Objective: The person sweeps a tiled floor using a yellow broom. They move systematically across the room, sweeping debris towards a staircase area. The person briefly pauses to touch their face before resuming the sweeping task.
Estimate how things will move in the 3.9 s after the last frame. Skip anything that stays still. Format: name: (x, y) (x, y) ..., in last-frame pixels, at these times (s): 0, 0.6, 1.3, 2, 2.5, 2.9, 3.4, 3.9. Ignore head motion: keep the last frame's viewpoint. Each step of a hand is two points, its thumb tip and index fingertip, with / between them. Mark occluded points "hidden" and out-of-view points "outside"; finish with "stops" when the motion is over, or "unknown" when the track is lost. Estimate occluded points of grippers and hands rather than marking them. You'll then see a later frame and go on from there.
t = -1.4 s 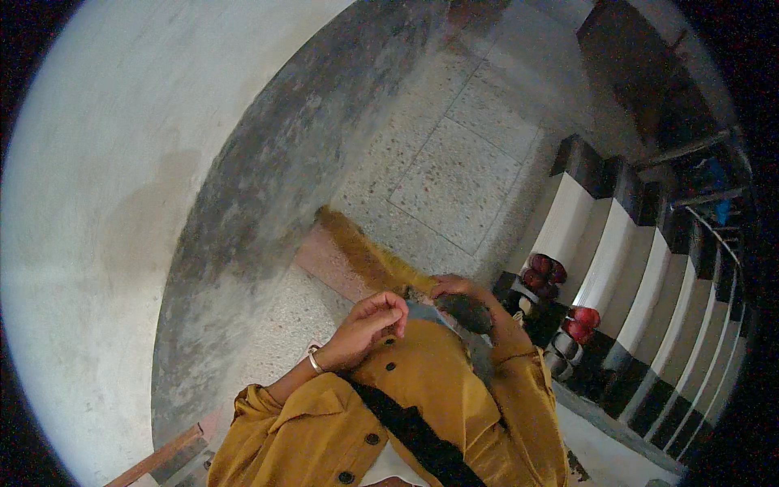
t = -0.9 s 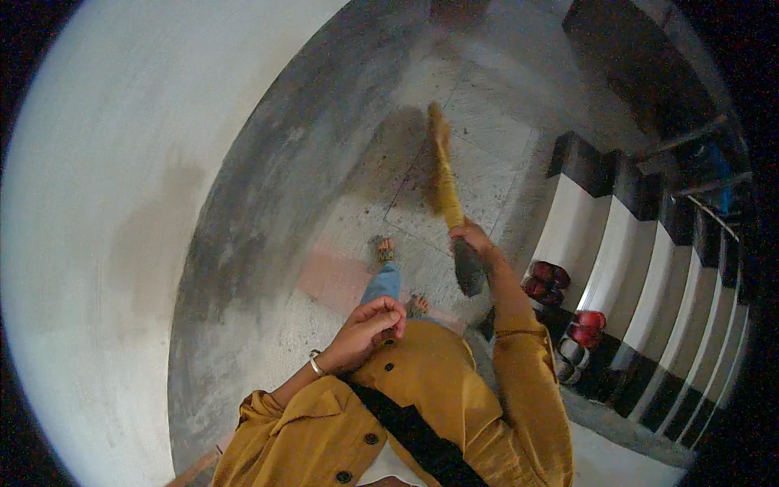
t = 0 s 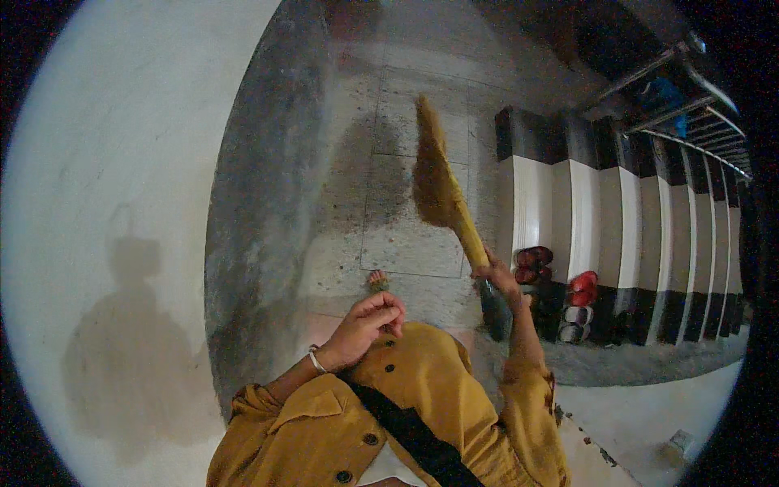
yellow broom with dark handle: (459, 217) (468, 213) (487, 146) (442, 108) (481, 64) (488, 71) (525, 57) (517, 39)
left hand: (393, 310)/(400, 314) (406, 284)/(412, 288) (471, 175)/(475, 178) (461, 71)/(465, 75) (443, 41)/(446, 45) (488, 16)/(491, 19) (508, 11)/(510, 13) outside
right hand: (474, 270)/(475, 251) (465, 238)/(461, 241) (489, 162)/(483, 166) (469, 136)/(463, 132) (487, 90)/(488, 87) (526, 94)/(516, 95) (535, 85)/(541, 80) (503, 37)/(497, 38)

